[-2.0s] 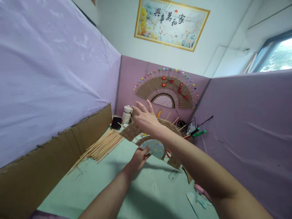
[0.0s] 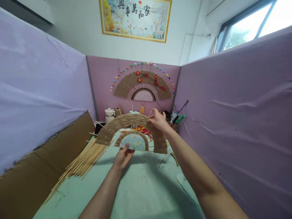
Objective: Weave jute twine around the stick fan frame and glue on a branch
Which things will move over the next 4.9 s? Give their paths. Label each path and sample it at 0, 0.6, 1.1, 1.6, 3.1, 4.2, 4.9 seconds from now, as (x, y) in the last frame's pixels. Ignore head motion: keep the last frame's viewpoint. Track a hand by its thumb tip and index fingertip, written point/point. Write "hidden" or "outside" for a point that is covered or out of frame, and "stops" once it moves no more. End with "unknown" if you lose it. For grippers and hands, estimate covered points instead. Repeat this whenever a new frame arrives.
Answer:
jute-woven stick fan with blue floral center: (133, 131) (132, 130) (129, 129) (126, 131) (130, 170) (129, 172) (131, 170)
left hand: (129, 143)/(128, 138) (127, 142)/(126, 137) (125, 142)/(124, 137) (122, 142)/(122, 137) (125, 192)/(134, 196) (124, 179)/(120, 162) (124, 171)/(120, 155)
right hand: (148, 119)/(150, 110) (149, 116)/(151, 109) (160, 127)/(161, 123) (149, 166)/(146, 164) (178, 172)/(174, 168) (139, 177)/(141, 158) (140, 166)/(141, 150)

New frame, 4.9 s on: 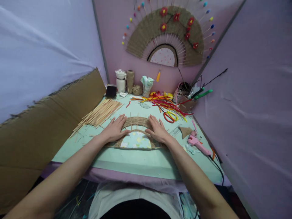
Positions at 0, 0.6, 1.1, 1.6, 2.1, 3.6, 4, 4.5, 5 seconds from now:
long dark branch: (214, 79) (214, 79) (214, 79) (214, 79) (214, 79) (214, 79) (214, 79) (220, 65) (218, 66)
left hand: (130, 130)/(127, 116) (148, 144)/(151, 142) (148, 142)/(148, 143) (159, 149)/(160, 149) (171, 151)/(175, 150) (182, 173)/(177, 171) (182, 172)/(179, 172) (183, 173)/(178, 173) (180, 173)/(175, 171)
right hand: (145, 129)/(148, 116) (153, 136)/(151, 140) (153, 142)/(152, 146) (161, 153)/(162, 155) (189, 145)/(190, 150) (207, 70)/(207, 69) (211, 69)/(209, 68) (209, 71)/(209, 70) unknown

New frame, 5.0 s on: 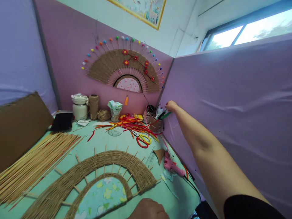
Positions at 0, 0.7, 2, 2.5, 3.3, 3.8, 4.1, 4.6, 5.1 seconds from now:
long dark branch: (172, 99) (171, 100) (168, 104) (166, 106) (171, 104) (172, 103) (172, 104) stops

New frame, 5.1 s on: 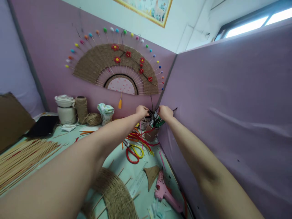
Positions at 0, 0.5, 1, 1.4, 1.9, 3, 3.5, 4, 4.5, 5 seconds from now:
small forked dark twig: hidden hidden hidden (147, 102) (118, 120) (85, 174) (93, 173) (99, 165) (95, 170) (86, 181)
left hand: (149, 110)/(150, 110) (145, 114)/(146, 114) (148, 111)/(148, 113) (139, 99)/(139, 102) (95, 118)/(96, 123) (61, 166)/(65, 175) (70, 166)/(75, 167) (67, 169)/(71, 163) (56, 164)/(64, 164) (67, 175)/(65, 177)
right hand: (159, 112)/(159, 111) (154, 115)/(154, 116) (157, 118)/(157, 113) (157, 118)/(157, 116) (142, 129)/(141, 126) (110, 190)/(105, 186) (109, 199)/(104, 195) (113, 198)/(109, 192) (122, 178)/(119, 177) (115, 178)/(113, 178)

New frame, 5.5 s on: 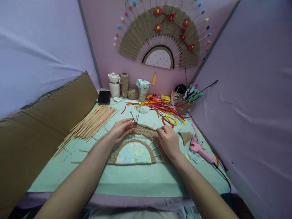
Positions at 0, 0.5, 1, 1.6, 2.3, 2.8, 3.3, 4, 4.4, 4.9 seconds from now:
small forked dark twig: (142, 126) (130, 129) (130, 120) (128, 126) (130, 126) (131, 126) (131, 125) (131, 125) (130, 124) (133, 124)
left hand: (133, 121)/(133, 120) (133, 122)/(132, 118) (131, 124)/(132, 122) (115, 125)/(116, 126) (118, 132)/(120, 133) (119, 133)/(121, 132) (120, 131)/(121, 130) (121, 132)/(122, 132) (120, 129)/(121, 132) (121, 128)/(122, 130)
right hand: (159, 132)/(156, 132) (141, 145)/(140, 135) (147, 124)/(145, 121) (147, 130)/(144, 131) (147, 130)/(145, 132) (147, 129)/(145, 130) (161, 121)/(159, 121) (168, 123)/(169, 122) (170, 128)/(172, 126) (163, 128)/(165, 123)

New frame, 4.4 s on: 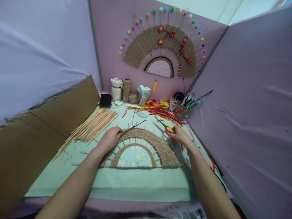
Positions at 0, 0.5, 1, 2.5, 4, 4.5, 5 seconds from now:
red and yellow handled scissors: (168, 129) (164, 129) (150, 127) (149, 125) (154, 126) (152, 125) (162, 124)
right hand: (170, 133)/(171, 131) (164, 132)/(165, 128) (152, 131)/(152, 127) (150, 128)/(155, 128) (155, 128)/(158, 126) (149, 128)/(154, 130) (164, 125)/(165, 125)

